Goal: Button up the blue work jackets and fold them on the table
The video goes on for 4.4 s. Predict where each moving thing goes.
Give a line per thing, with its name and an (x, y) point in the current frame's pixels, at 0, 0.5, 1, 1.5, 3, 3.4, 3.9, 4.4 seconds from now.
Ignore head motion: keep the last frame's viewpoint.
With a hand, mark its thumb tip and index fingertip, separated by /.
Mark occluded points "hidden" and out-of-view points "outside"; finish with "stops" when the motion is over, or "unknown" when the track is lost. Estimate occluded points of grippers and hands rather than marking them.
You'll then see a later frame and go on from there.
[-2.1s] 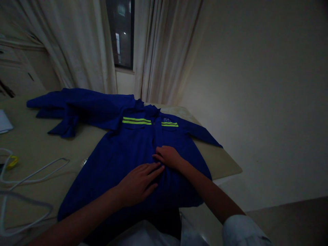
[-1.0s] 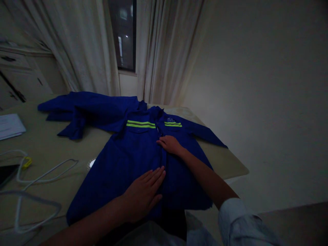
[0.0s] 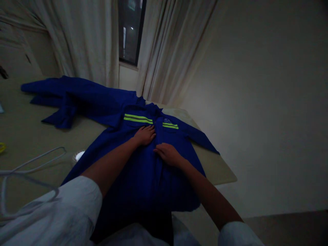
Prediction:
blue work jacket with yellow stripes: (150, 154) (150, 154) (149, 155) (149, 154) (145, 147) (148, 143) (147, 142) (145, 143)
left hand: (156, 134)/(156, 130) (150, 135)/(153, 132) (153, 182)/(163, 169) (153, 182)/(163, 169) (62, 89)/(30, 69) (128, 95)/(127, 84) (155, 110)/(151, 107) (149, 114)/(153, 114)
right hand: (153, 150)/(158, 155) (155, 149)/(158, 155) (154, 148)/(156, 154) (151, 135)/(153, 137) (157, 117)/(158, 113) (147, 120)/(146, 117) (156, 119)/(155, 116) (154, 113)/(156, 110)

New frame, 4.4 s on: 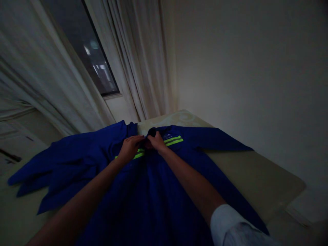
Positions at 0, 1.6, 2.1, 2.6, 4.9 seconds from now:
blue work jacket with yellow stripes: (151, 181) (162, 188) (154, 190) (148, 187) (142, 180)
right hand: (147, 137)/(149, 132) (184, 135)/(184, 135) (180, 138)/(182, 138) unknown

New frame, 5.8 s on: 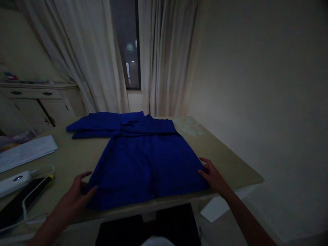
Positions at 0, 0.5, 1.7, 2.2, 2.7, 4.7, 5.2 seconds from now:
blue work jacket with yellow stripes: (149, 159) (160, 178) (160, 168) (172, 160) (194, 136) (194, 119) (194, 119)
blue work jacket with yellow stripes: (105, 122) (105, 122) (105, 122) (105, 122) (105, 122) (153, 151) (149, 136)
right hand: (198, 169)/(199, 159) (232, 157)/(232, 144) (181, 154)/(183, 146) (161, 186)/(154, 172) (192, 144)/(189, 139) (175, 148)/(183, 129) (178, 134)/(179, 128)

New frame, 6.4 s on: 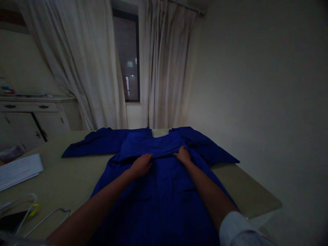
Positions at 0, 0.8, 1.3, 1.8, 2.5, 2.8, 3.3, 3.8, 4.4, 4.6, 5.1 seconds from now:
blue work jacket with yellow stripes: (161, 178) (156, 177) (154, 175) (159, 170) (160, 173) (159, 177) (155, 186) (156, 170) stops
right hand: (174, 153)/(180, 148) (157, 155)/(160, 145) (201, 136)/(200, 135) (222, 157)/(225, 154) (222, 158)/(225, 155) (213, 150)/(214, 147) (151, 224)/(153, 199) (162, 177)/(161, 170) (164, 176)/(165, 171) (163, 177)/(164, 174) (165, 180)/(164, 176)

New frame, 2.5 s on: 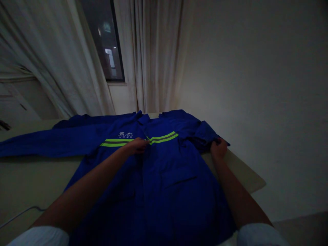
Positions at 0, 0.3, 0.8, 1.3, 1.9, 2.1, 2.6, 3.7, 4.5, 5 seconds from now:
blue work jacket with yellow stripes: (146, 167) (144, 171) (141, 180) (142, 162) (141, 164) stops
left hand: (151, 141)/(147, 144) (146, 147)/(148, 144) (144, 175)/(145, 161) (139, 153)/(141, 149) (149, 173)/(150, 170) (148, 173)/(148, 172) (147, 172)/(148, 170) (147, 171)/(146, 172) (146, 171)/(148, 172) (147, 173)/(146, 175)
right hand: (214, 142)/(217, 139) (206, 136)/(207, 132) (135, 224)/(138, 197) (150, 169)/(148, 162) (151, 170)/(153, 163) (150, 171)/(152, 167) (152, 173)/(151, 169) (154, 168)/(153, 168) stops

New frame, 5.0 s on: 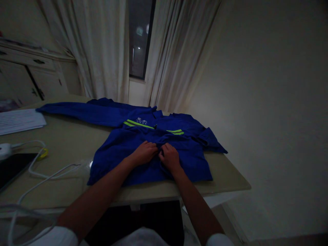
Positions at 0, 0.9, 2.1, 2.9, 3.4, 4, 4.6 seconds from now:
left hand: (157, 153)/(155, 155) (151, 151)/(157, 152) (152, 150)/(156, 153) (155, 154)/(154, 157) (152, 153)/(155, 144) stops
right hand: (162, 151)/(161, 151) (160, 152)/(158, 151) (161, 150)/(159, 150) (163, 152)/(163, 151) (158, 150)/(159, 146) stops

